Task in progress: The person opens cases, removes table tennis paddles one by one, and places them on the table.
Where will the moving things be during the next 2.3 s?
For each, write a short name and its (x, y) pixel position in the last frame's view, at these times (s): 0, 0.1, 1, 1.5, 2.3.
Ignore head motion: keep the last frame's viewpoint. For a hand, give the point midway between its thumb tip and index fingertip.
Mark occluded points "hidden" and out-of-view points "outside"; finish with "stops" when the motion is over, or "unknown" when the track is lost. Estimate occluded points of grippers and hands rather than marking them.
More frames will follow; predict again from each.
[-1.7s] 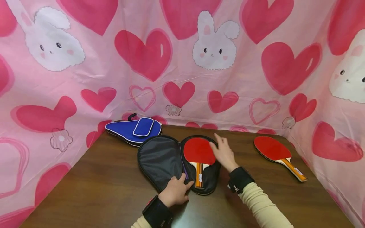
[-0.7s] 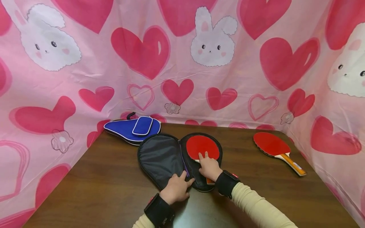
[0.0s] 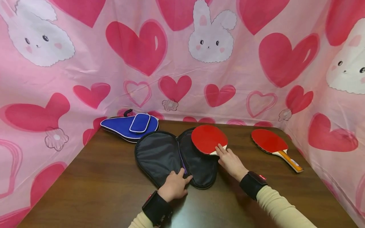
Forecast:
red table tennis paddle: (212, 143) (219, 140) (238, 141) stops
right hand: (216, 156) (222, 152) (242, 151) (244, 151) (211, 157)

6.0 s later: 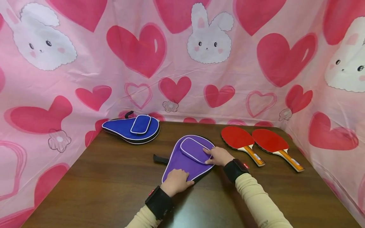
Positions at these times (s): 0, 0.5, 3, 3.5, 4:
purple paddle case with black lining: (189, 160) (181, 164) (107, 169) stops
left hand: (188, 182) (165, 182) unknown
right hand: (202, 158) (195, 174) (99, 205) (100, 202) (117, 179)

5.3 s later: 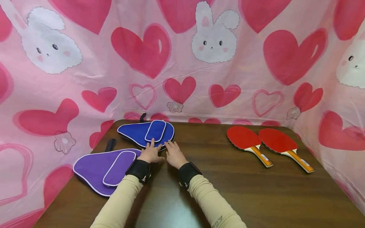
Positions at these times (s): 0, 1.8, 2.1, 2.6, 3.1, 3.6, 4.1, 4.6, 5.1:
blue paddle case: (148, 134) (196, 149) (199, 151) stops
left hand: (160, 153) (179, 161) (179, 167) (181, 166) (191, 160) stops
right hand: (163, 149) (177, 166) (177, 169) (195, 157) (222, 167) (222, 170) (223, 174) (212, 185) (204, 186)

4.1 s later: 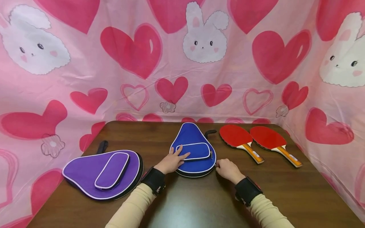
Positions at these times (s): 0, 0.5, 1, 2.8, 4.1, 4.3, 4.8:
left hand: (184, 160) (184, 160) (186, 160) (201, 174) (177, 155) (179, 158) (182, 165)
right hand: (216, 172) (206, 183) (198, 185) unknown

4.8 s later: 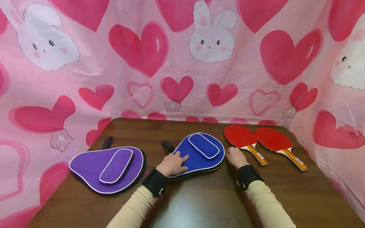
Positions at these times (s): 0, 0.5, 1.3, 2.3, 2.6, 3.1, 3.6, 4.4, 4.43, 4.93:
left hand: (186, 164) (187, 165) (187, 165) (197, 168) (197, 168) (197, 167) (200, 170) (210, 168) (208, 166) (202, 166)
right hand: (227, 158) (228, 162) (212, 178) (213, 157) (212, 164) (207, 182) (213, 179) (225, 156) stops

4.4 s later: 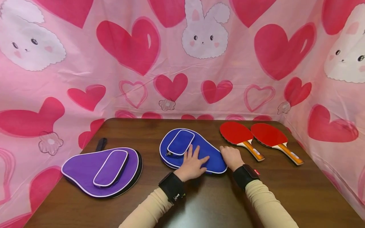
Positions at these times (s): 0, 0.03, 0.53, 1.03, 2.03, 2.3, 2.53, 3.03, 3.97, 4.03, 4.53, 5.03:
blue paddle case: (190, 151) (190, 151) (190, 152) (190, 154) (188, 157) (188, 157) (188, 157) (188, 157) (188, 156) (188, 156) (191, 149) (199, 145)
left hand: (207, 166) (204, 165) (198, 165) (199, 165) (201, 168) (200, 167) (200, 167) (201, 166) (202, 165) (201, 165) (196, 159) (194, 158)
right hand: (221, 153) (221, 153) (222, 151) (229, 160) (221, 171) (219, 173) (218, 173) (213, 162) (203, 150) (204, 151) (207, 155) (203, 162)

